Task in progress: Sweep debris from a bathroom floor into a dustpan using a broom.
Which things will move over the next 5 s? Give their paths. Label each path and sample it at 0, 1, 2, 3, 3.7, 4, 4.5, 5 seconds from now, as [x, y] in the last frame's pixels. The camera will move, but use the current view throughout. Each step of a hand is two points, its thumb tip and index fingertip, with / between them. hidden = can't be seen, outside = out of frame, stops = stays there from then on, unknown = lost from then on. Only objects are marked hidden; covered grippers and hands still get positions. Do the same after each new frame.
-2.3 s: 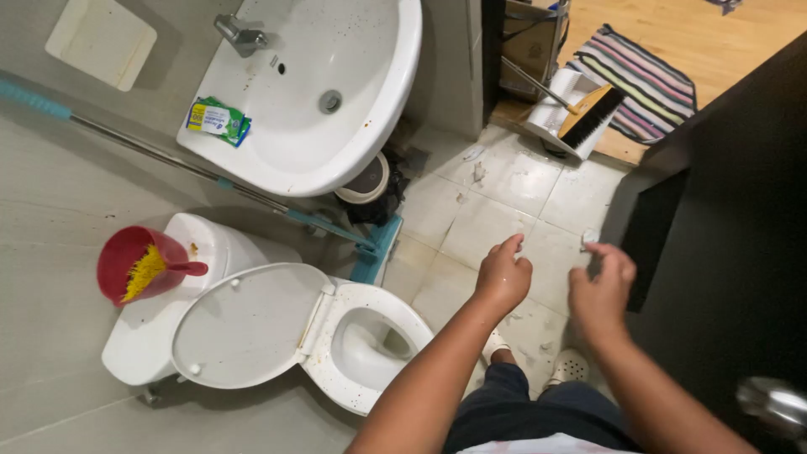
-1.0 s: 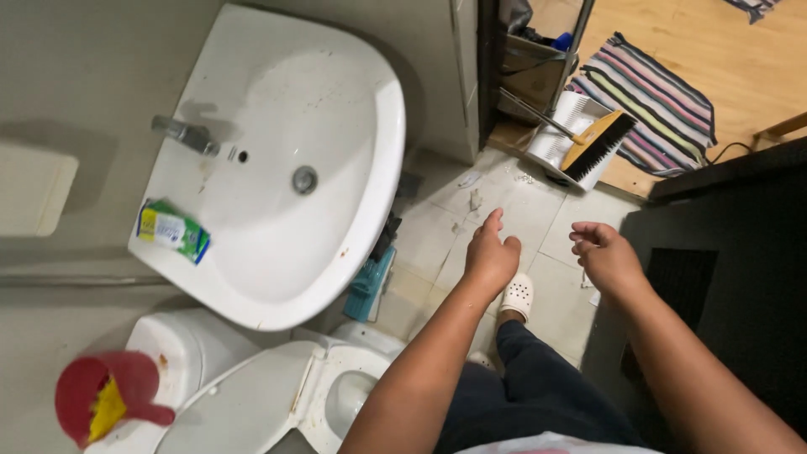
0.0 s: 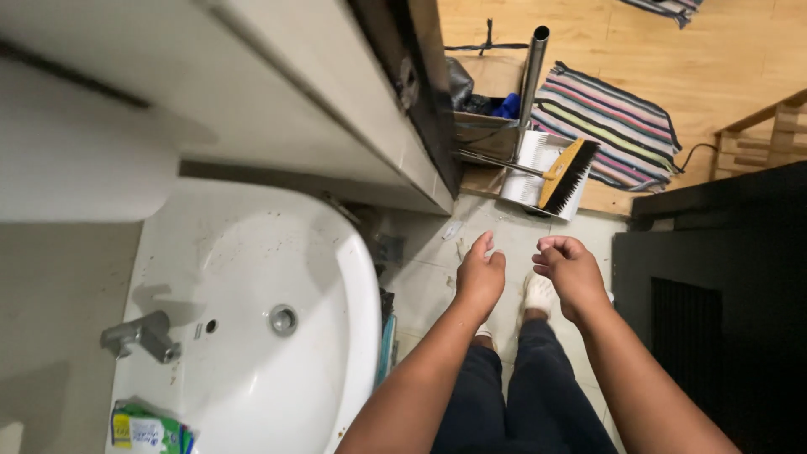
yellow broom with black bristles: [557, 175] [557, 175] [558, 181] [555, 163] [593, 189] [605, 192] [601, 187] [599, 194]
white dustpan with long metal handle: [538, 170] [538, 170] [538, 170] [538, 170] [538, 170] [572, 159] [570, 158] [554, 177]
left hand: [499, 253]/[489, 232] [503, 196]/[496, 194] [488, 160]/[476, 161] [530, 153]/[523, 141] [534, 167]/[524, 152] [589, 101]/[535, 57] [606, 130]/[609, 139] [607, 212]/[585, 194]
right hand: [545, 247]/[540, 245] [533, 200]/[531, 192] [510, 179]/[511, 170] [532, 150]/[534, 138] [586, 182]/[583, 184] [607, 189]/[599, 192] [602, 200]/[593, 201] [593, 226]/[593, 225]

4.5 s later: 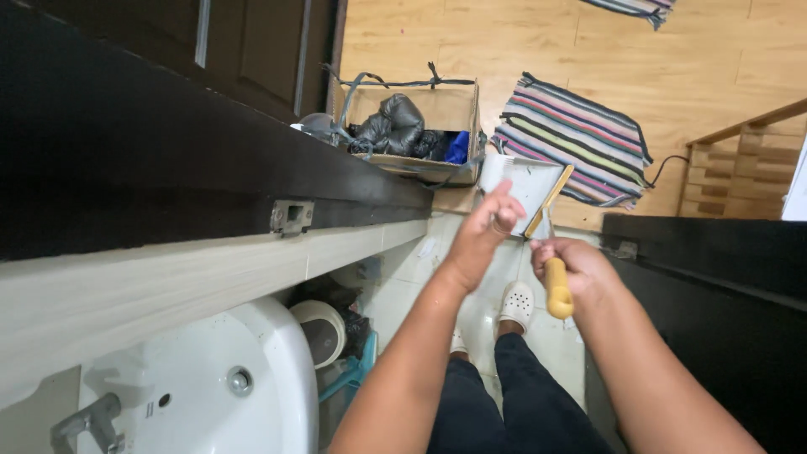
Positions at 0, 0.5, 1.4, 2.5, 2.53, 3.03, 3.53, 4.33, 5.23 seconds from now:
yellow broom with black bristles: [547, 224] [548, 231] [516, 331] [495, 370] [499, 367] [533, 371] [554, 350] [521, 338] [528, 342]
white dustpan with long metal handle: [520, 192] [510, 204] [513, 250] [454, 298] [457, 296] [477, 297] [472, 306] [471, 305] [451, 321]
left hand: [510, 213]/[521, 212] [532, 274]/[516, 249] [489, 364]/[495, 363] [451, 410]/[445, 419] [455, 408]/[448, 418] [480, 394]/[475, 402] [467, 403]/[462, 408] [474, 395]/[468, 402] [445, 418]/[441, 423]
right hand: [542, 244]/[534, 244] [538, 266]/[537, 266] [493, 355]/[493, 365] [527, 412]/[528, 417] [529, 410]/[531, 414] [564, 417]/[566, 420] [564, 434]/[565, 422] [554, 403]/[555, 392] [573, 406]/[578, 402]

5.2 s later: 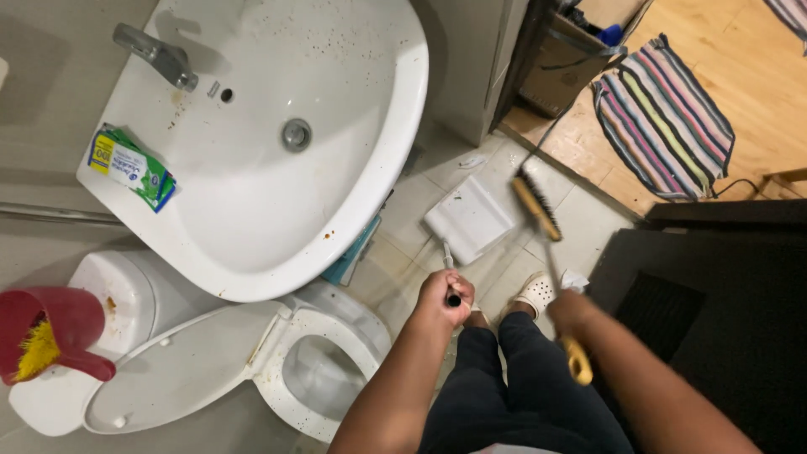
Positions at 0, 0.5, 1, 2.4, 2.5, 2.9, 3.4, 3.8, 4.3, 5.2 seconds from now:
yellow broom with black bristles: [549, 252] [581, 238] [533, 246] [515, 244] [510, 237] [486, 258] [489, 262] [484, 254] [512, 207] [500, 237]
white dustpan with long metal handle: [468, 221] [461, 221] [453, 224] [418, 230] stops
left hand: [455, 271]/[449, 273] [462, 262]/[456, 265] [450, 263]/[442, 268] [422, 264]/[417, 264] [423, 264]/[417, 264] [429, 268]/[422, 267] [441, 270]/[434, 268] [440, 271]/[433, 270] [441, 270]/[433, 269] [438, 277]/[432, 275]
right hand: [562, 320]/[566, 320] [600, 305]/[597, 292] [573, 318]/[568, 300] [551, 304]/[548, 297] [536, 297]/[536, 285] [554, 322]/[552, 314] [524, 317]/[531, 313] [514, 315]/[520, 303] [540, 274]/[536, 247] [541, 301]/[534, 292]

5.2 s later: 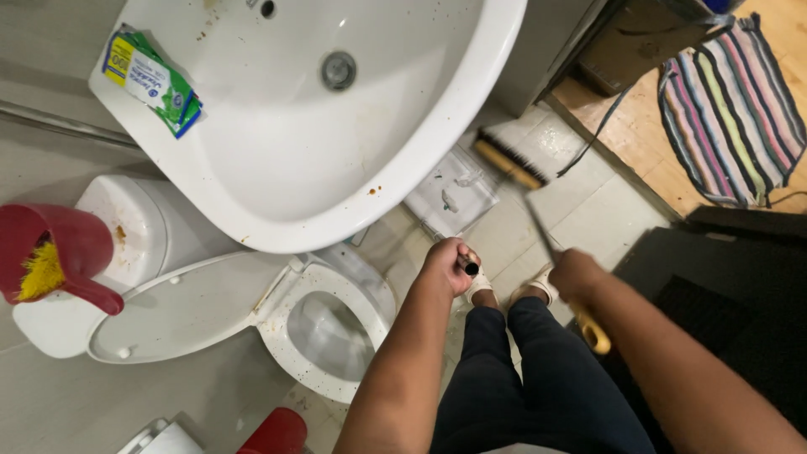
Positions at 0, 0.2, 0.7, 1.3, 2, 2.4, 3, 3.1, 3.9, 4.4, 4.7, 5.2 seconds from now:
yellow broom with black bristles: [535, 217] [520, 237] [532, 218] [544, 209] [537, 215] [519, 232] [517, 220] [520, 220] [535, 160] [516, 240] [523, 208] [493, 251]
white dustpan with long metal handle: [453, 198] [446, 203] [443, 205] [446, 206] [447, 206] [443, 212] [445, 218] [446, 222] [456, 238] [459, 250] [453, 249] [433, 269]
left hand: [465, 250]/[460, 247] [463, 252]/[456, 250] [457, 253]/[451, 253] [454, 249]/[453, 251] [454, 251]/[453, 252] [457, 250]/[457, 251] [458, 264]/[460, 264] [458, 262]/[459, 263] [464, 287]/[462, 290] [468, 303]/[466, 303] [458, 312]/[454, 315] [451, 328]/[449, 330]
right hand: [568, 289]/[561, 279] [576, 296]/[565, 275] [563, 281]/[559, 271] [553, 273]/[556, 263] [550, 271]/[550, 261] [565, 286]/[564, 263] [559, 275]/[561, 266] [563, 272]/[567, 253] [562, 197]/[562, 191] [590, 288]/[588, 285] [595, 236]/[589, 223] [554, 285]/[551, 275]

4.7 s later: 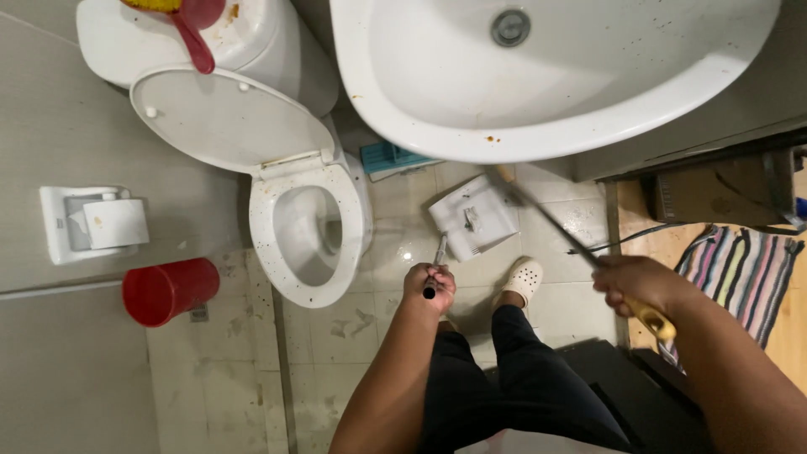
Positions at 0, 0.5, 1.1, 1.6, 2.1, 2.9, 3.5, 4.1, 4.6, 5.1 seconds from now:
yellow broom with black bristles: [555, 224] [503, 241] [489, 247] [552, 216] [479, 245] [452, 246] [439, 252] [434, 267] [496, 241] [428, 255]
white dustpan with long metal handle: [472, 219] [443, 223] [432, 225] [418, 229] [412, 236] [400, 242] [385, 247] [379, 253] stops
left hand: [437, 269]/[433, 268] [421, 277]/[419, 276] [420, 280]/[422, 277] [402, 278]/[402, 275] [399, 279]/[403, 276] [386, 293]/[384, 290] [379, 294]/[378, 290] [379, 297]/[379, 291] [382, 312]/[381, 310] [380, 311]/[380, 310]
right hand: [593, 280]/[591, 271] [531, 296]/[531, 290] [520, 304]/[519, 298] [560, 277]/[567, 279] [518, 288]/[519, 275] [496, 293]/[499, 278] [467, 306]/[473, 293] [474, 315]/[472, 297] [510, 301]/[518, 303] [488, 308]/[491, 285]

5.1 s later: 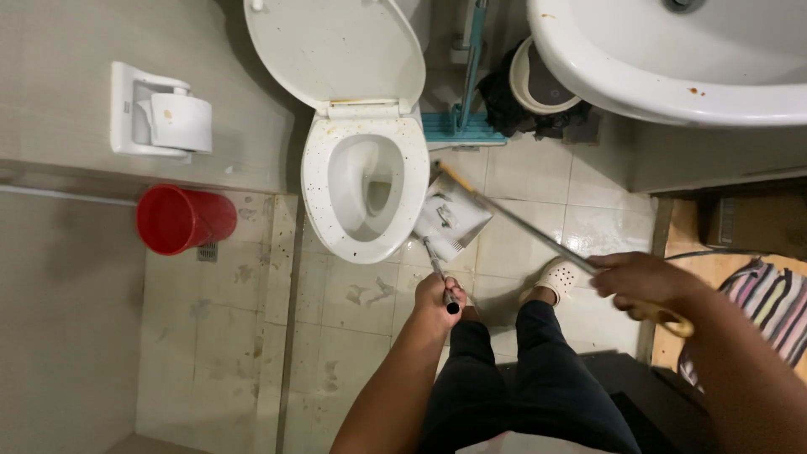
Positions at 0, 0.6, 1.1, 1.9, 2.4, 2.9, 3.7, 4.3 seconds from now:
yellow broom with black bristles: [523, 224] [507, 223] [501, 227] [569, 194] [555, 189] [515, 270] [510, 265] [532, 244]
white dustpan with long metal handle: [450, 219] [447, 219] [447, 221] [474, 239] [462, 264] [451, 283] [449, 293] [434, 311]
left hand: [445, 276]/[446, 275] [440, 277]/[442, 275] [441, 277]/[443, 275] [487, 304]/[486, 303] [484, 325]/[484, 322] [475, 333]/[475, 332] [475, 346]/[475, 349] [450, 380]/[447, 389]
right hand: [590, 287]/[586, 267] [552, 274]/[547, 258] [540, 283]/[539, 273] [631, 235]/[627, 214] [620, 214]/[614, 201] [586, 288]/[579, 284] [592, 274]/[583, 275] [597, 284]/[596, 281]

